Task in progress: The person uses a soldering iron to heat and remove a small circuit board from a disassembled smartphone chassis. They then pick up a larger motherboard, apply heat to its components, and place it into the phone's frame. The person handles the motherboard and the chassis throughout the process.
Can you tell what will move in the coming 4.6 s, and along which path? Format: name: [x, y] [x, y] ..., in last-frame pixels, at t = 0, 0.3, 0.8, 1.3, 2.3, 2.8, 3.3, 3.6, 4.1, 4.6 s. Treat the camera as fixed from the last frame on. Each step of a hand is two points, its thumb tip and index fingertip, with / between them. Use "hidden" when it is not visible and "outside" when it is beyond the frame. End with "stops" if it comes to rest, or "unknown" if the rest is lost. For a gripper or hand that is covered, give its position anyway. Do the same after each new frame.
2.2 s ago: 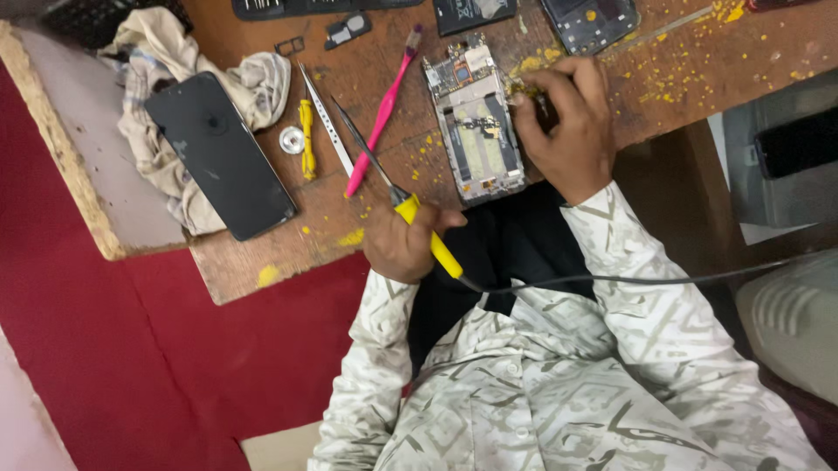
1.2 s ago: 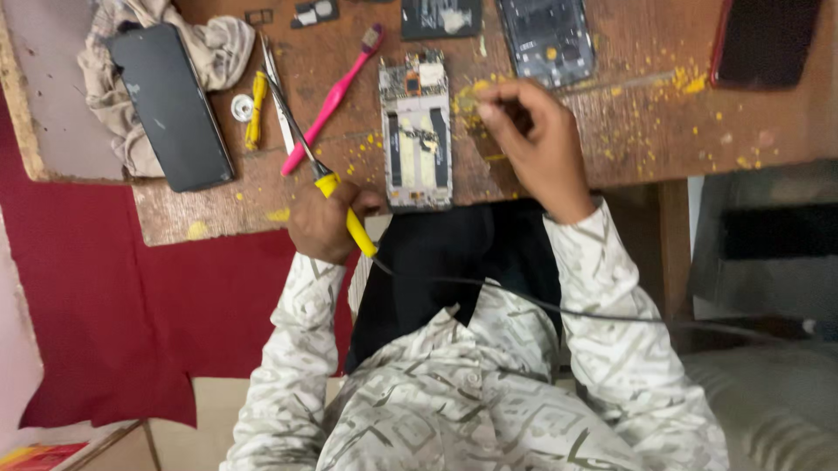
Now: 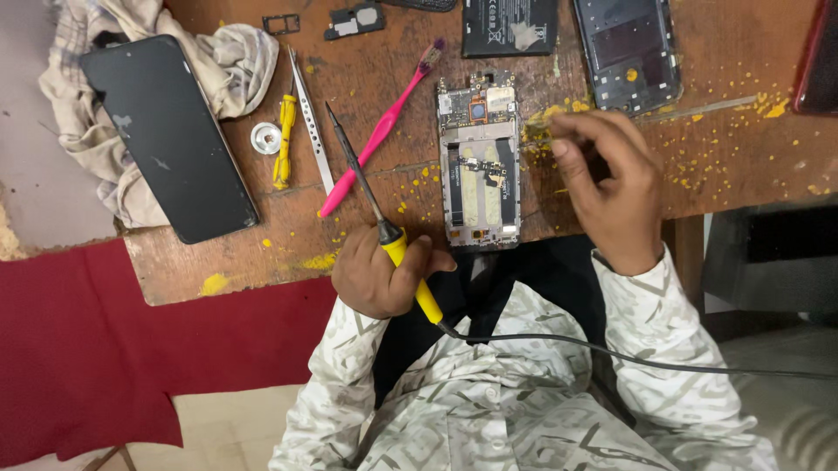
yellow-handled soldering iron: [393, 243] [394, 245] [393, 249] [583, 288] outside hidden [451, 322] [413, 281] [394, 274] [422, 272]
phone motherboard: [477, 102] [475, 100] [488, 99] [630, 123] [731, 170] [663, 137] [610, 111] [581, 106] [570, 124] [570, 124]
small black circuit board: [484, 169] [484, 169] [484, 169] [484, 169] [484, 169] [484, 169] [484, 169] [484, 169] [484, 169] [505, 203]
left hand: [455, 252]/[423, 235] [456, 255]/[424, 237] [460, 259]/[423, 238] [621, 293]/[642, 275] outside unknown
right hand: [555, 139]/[561, 122] [500, 123]/[516, 59] [496, 116]/[517, 82] [638, 149]/[670, 129] [701, 175]/[720, 141] [644, 169]/[672, 132] [599, 159]/[622, 121] [598, 157]/[603, 130] [547, 191]/[562, 170] [519, 231]/[532, 193]

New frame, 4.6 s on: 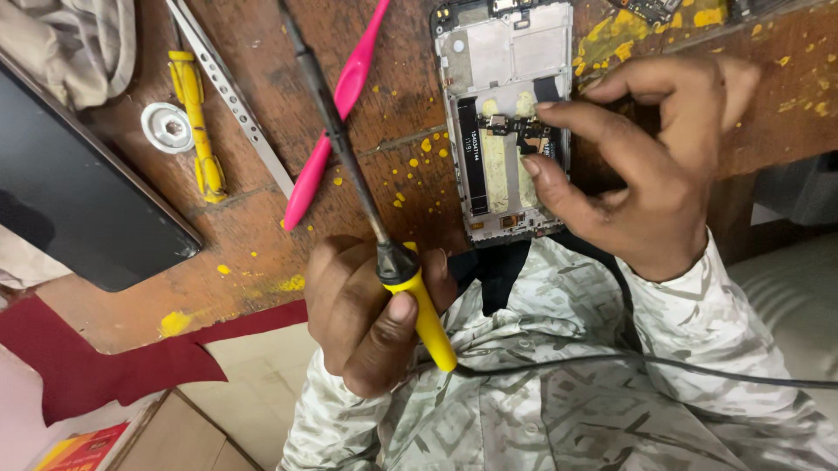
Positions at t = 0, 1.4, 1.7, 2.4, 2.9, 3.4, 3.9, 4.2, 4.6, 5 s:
yellow-handled soldering iron: [399, 275] [398, 279] [397, 277] [394, 274] [395, 271] [396, 267] [397, 267] [397, 267] [399, 280] [427, 409]
small black circuit board: [517, 130] [599, 254] [607, 254] [616, 251] [615, 239] [606, 240] [621, 219] [619, 213] [606, 196] [509, 160]
left hand: [448, 257]/[414, 286] [434, 262]/[401, 301] [435, 264]/[399, 305] [434, 266]/[392, 306] [434, 263]/[393, 305] [432, 259]/[395, 299] [435, 260]/[395, 303] [436, 261]/[396, 300] [436, 272]/[393, 305] [477, 419]/[420, 413]
right hand: [537, 169]/[557, 112] [624, 295]/[648, 283] [630, 290]/[661, 286] [623, 281]/[665, 284] [627, 271]/[669, 275] [631, 253]/[683, 218] [642, 238]/[689, 205] [639, 231]/[682, 200] [629, 213]/[691, 178] [541, 168]/[545, 159]

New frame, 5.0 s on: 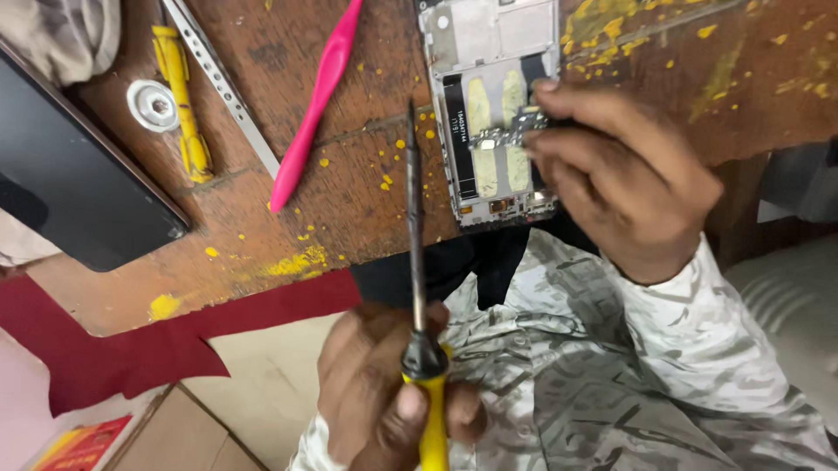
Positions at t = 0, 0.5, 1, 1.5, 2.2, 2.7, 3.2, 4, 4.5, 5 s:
yellow-handled soldering iron: [424, 372] [463, 368] [463, 347] [463, 342] [460, 333] [466, 330] [455, 448] [444, 329] [463, 307] [463, 294]
small black circuit board: [511, 131] [490, 127] [490, 120] [494, 126] [490, 125] [495, 127] [528, 127] [511, 100] [504, 99] [500, 93]
left hand: [476, 386]/[416, 369] [477, 373]/[442, 401] [474, 353]/[438, 390] [476, 345]/[439, 377] [477, 341]/[442, 350] [483, 344]/[444, 350] [500, 429]/outside [463, 319]/[427, 354] [484, 298]/[455, 331] [485, 289]/[452, 317]
right hand: [543, 137]/[547, 126] [532, 138]/[526, 113] [509, 151]/[524, 105] [520, 153]/[533, 105] [531, 158]/[536, 110] [516, 154]/[531, 111] [569, 129]/[581, 77] [537, 126]/[562, 85] [530, 123]/[553, 85] [529, 116]/[549, 79]

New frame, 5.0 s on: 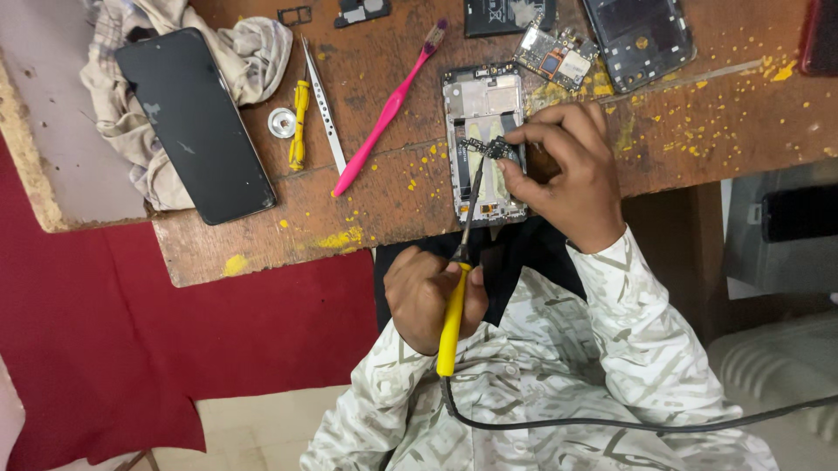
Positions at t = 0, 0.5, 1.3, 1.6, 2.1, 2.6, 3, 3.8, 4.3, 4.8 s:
yellow-handled soldering iron: [461, 263] [463, 265] [464, 265] [463, 264] [464, 266] [464, 264] [433, 290] [417, 223] [402, 242] [445, 246]
small black circuit board: [488, 148] [488, 149] [490, 151] [488, 151] [490, 152] [489, 151] [491, 151] [497, 149] [540, 220] [584, 252]
left hand: [476, 266]/[453, 273] [477, 268]/[455, 274] [475, 269]/[456, 272] [477, 269]/[456, 273] [478, 270]/[456, 274] [477, 267]/[458, 272] [455, 293]/[423, 302] [443, 226]/[420, 219] [510, 275]/[458, 219] [542, 270]/[528, 234]
right hand: [506, 164]/[516, 140] [505, 166]/[515, 143] [507, 169]/[517, 146] [506, 168]/[518, 149] [507, 169]/[519, 149] [507, 169]/[519, 149] [508, 167]/[521, 149] [512, 164]/[528, 143] [565, 231]/[585, 177] [614, 271]/[649, 209]

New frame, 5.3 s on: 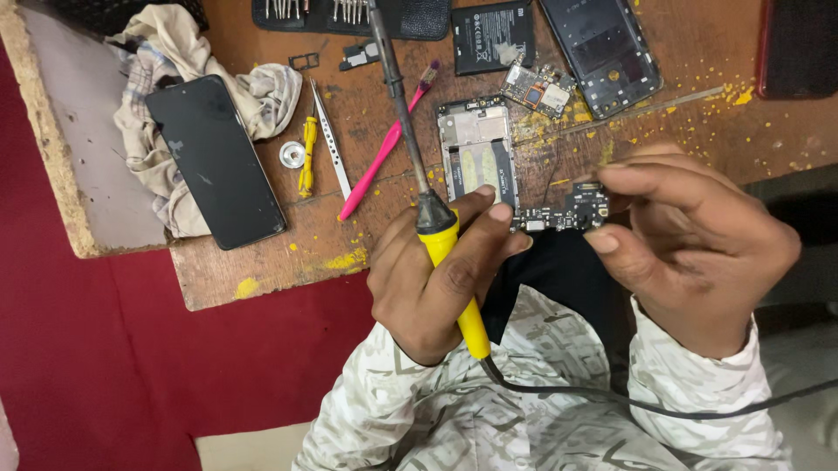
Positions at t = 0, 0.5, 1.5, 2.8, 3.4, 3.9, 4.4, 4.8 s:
yellow-handled soldering iron: [439, 229] [434, 230] [414, 265] [419, 242] [450, 258] stops
small black circuit board: [563, 212] [558, 207] [483, 167] stops
left hand: [526, 234]/[503, 205] [521, 235]/[499, 207] [465, 307]/[400, 253] [439, 248]/[419, 239] [462, 269]/[437, 264] [460, 264]/[441, 265] stops
right hand: [587, 228]/[619, 166] [577, 221]/[611, 157] [504, 174]/[508, 151] [492, 190]/[500, 168] stops

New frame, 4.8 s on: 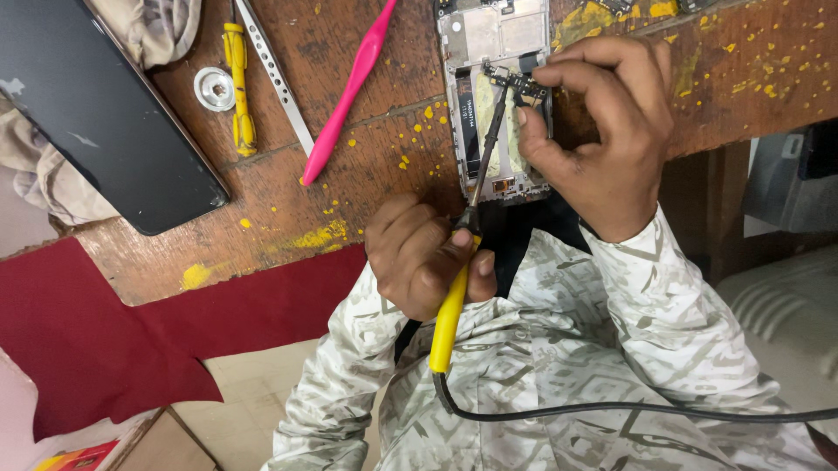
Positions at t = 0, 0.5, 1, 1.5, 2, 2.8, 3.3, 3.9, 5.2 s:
yellow-handled soldering iron: [466, 232] [468, 231] [467, 232] [465, 235] [466, 233] [467, 232] [452, 246] [448, 206] [425, 153]
phone motherboard: [615, 4] [615, 4] [615, 4] [615, 4] [615, 4] [615, 4] [615, 4] [615, 4] outside
small black circuit board: [516, 82] [517, 84] [518, 85] [516, 88] [515, 87] [515, 87] [516, 88] [529, 93] [521, 91]
left hand: [483, 241]/[454, 245] [484, 240]/[454, 241] [484, 240]/[455, 243] [479, 245]/[450, 248] [480, 240]/[453, 245] [485, 240]/[455, 239] [495, 253]/[451, 264] [480, 206]/[447, 225] [503, 180]/[466, 147]
right hand: [532, 113]/[550, 85] [537, 117]/[548, 86] [534, 117]/[548, 87] [536, 120]/[548, 89] [529, 116]/[546, 89] [530, 115]/[547, 88] [529, 117]/[544, 81] [547, 106]/[559, 72] outside

